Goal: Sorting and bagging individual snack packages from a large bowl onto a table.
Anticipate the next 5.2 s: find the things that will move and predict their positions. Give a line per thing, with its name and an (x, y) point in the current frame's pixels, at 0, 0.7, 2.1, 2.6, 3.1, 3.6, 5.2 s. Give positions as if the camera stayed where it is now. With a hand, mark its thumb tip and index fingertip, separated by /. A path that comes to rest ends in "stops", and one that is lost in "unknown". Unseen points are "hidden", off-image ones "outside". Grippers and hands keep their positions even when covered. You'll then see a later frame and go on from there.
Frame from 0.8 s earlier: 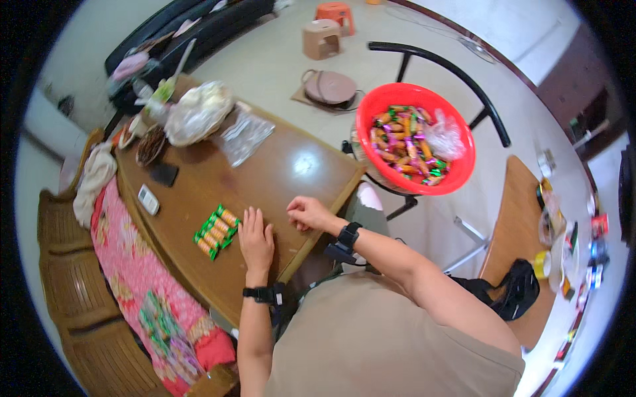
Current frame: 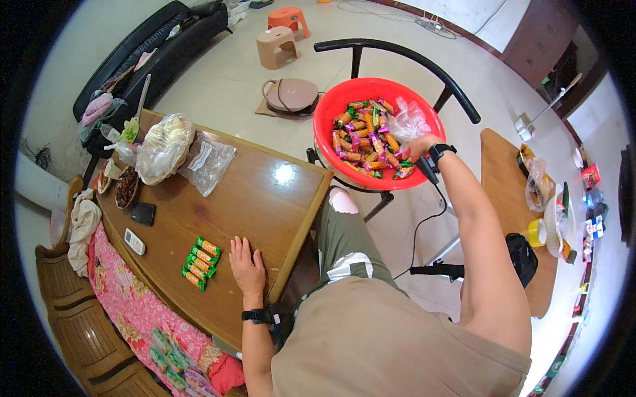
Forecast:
green and orange snack packet: hidden (323, 178) (257, 236) (236, 231) (214, 239) (209, 244) (209, 244)
right hand: (412, 163)/(404, 159) (343, 174)/(346, 174) (273, 224)/(275, 223) (275, 225)/(275, 220) (276, 224)/(277, 221) (276, 224)/(277, 221) (316, 205)/(312, 200)

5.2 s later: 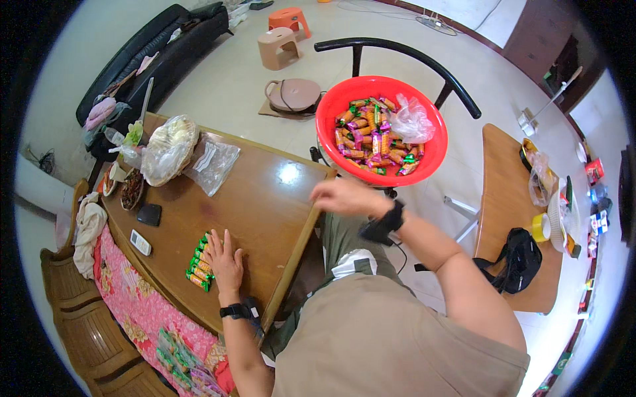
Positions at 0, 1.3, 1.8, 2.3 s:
green and orange snack packet: hidden (291, 208) (271, 225) (269, 225)
right hand: (320, 202)/(317, 197) (306, 204)/(305, 199) (280, 208)/(281, 210) (270, 208)/(270, 206)

